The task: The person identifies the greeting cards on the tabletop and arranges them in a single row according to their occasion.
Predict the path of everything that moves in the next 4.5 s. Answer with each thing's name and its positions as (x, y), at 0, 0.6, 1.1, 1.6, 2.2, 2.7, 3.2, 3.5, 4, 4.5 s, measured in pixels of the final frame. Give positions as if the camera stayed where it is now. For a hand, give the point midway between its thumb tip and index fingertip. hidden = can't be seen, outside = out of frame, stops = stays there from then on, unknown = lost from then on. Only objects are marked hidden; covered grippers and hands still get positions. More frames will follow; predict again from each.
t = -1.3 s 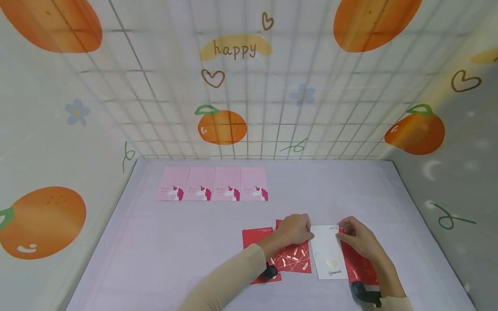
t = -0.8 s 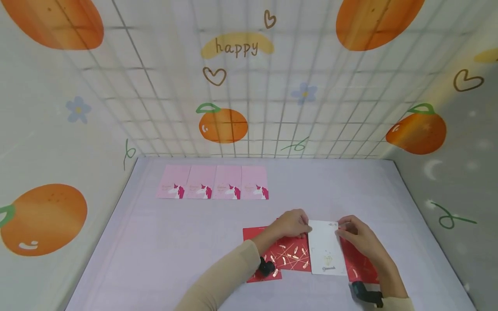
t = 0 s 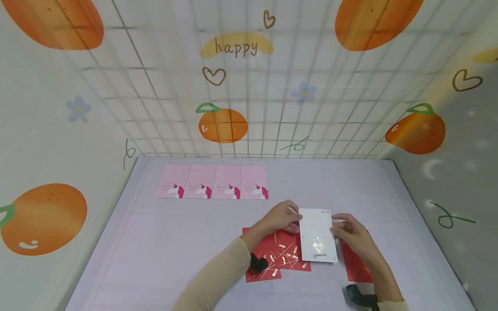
white greeting card: (317, 235) (310, 228) (314, 221) (311, 217) (307, 212) (297, 197) (288, 180) (285, 178) stops
left hand: (299, 215) (292, 209) (294, 214) (293, 224) (289, 218) (281, 203) (272, 186) stops
right hand: (329, 222) (322, 225) (327, 219) (325, 215) (319, 214) (310, 201) (301, 184) (297, 182) stops

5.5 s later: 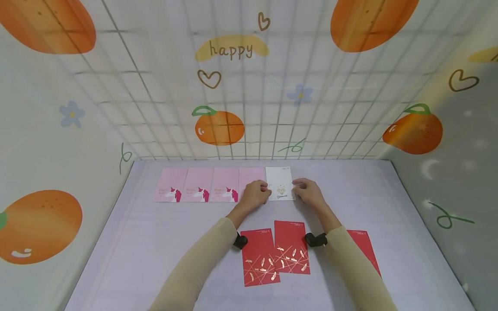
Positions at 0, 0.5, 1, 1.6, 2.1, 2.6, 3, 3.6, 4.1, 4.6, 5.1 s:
left hand: (268, 188) (268, 188) (261, 190) (247, 207) (242, 223) (238, 227) (239, 230) (240, 235) (242, 238) stops
right hand: (292, 185) (293, 185) (294, 186) (292, 200) (286, 215) (279, 222) (275, 227) (268, 234) stops

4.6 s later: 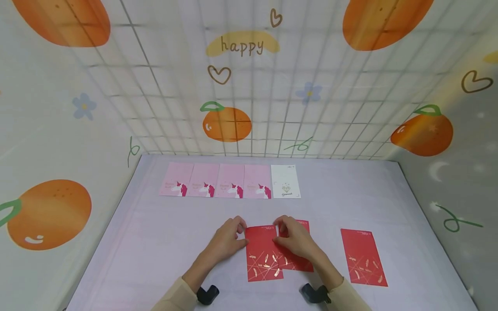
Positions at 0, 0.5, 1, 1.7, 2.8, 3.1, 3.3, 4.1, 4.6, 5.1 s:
red card with gold pattern: (264, 253) (264, 253) (264, 253) (259, 250) (267, 236) (271, 230) (271, 229) (270, 227) (265, 220) (263, 219)
right hand: (271, 232) (272, 232) (273, 231) (272, 228) (279, 214) (285, 209) (285, 208) (284, 209) (279, 221) (277, 224)

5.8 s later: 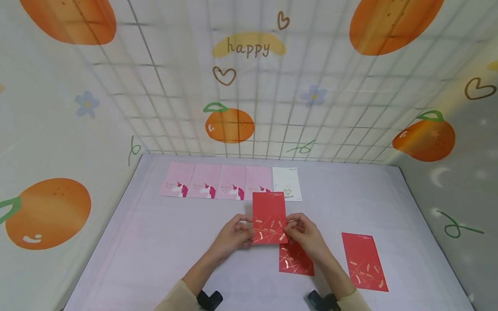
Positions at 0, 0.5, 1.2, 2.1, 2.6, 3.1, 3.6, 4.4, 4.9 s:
red card with gold pattern: (269, 218) (283, 212) (306, 200) (315, 181) stops
left hand: (252, 226) (267, 219) (289, 205) (300, 186) (301, 188) stops
right hand: (283, 224) (297, 218) (319, 205) (328, 184) stops

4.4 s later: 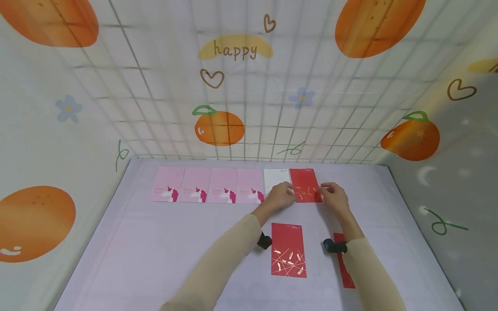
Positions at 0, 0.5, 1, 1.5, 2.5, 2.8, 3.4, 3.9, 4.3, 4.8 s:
left hand: (293, 193) (289, 192) (278, 204) (273, 215) (266, 224) (268, 223) (269, 227) (272, 230) stops
right hand: (320, 186) (319, 188) (313, 199) (308, 208) (303, 222) (300, 226) (298, 230) stops

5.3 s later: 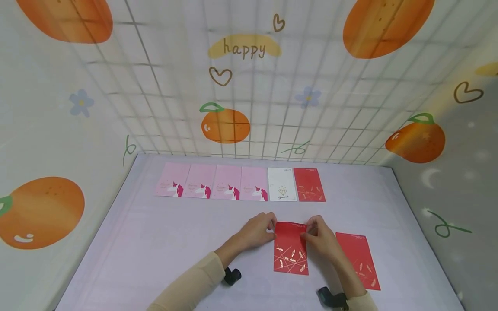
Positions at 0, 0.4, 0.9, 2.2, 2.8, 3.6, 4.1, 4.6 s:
red card with gold pattern: (290, 248) (290, 247) (291, 246) (294, 240) (296, 237) (290, 224) (288, 221) (289, 219)
right hand: (301, 229) (301, 228) (302, 227) (304, 218) (307, 215) (302, 220) (299, 225) (301, 225)

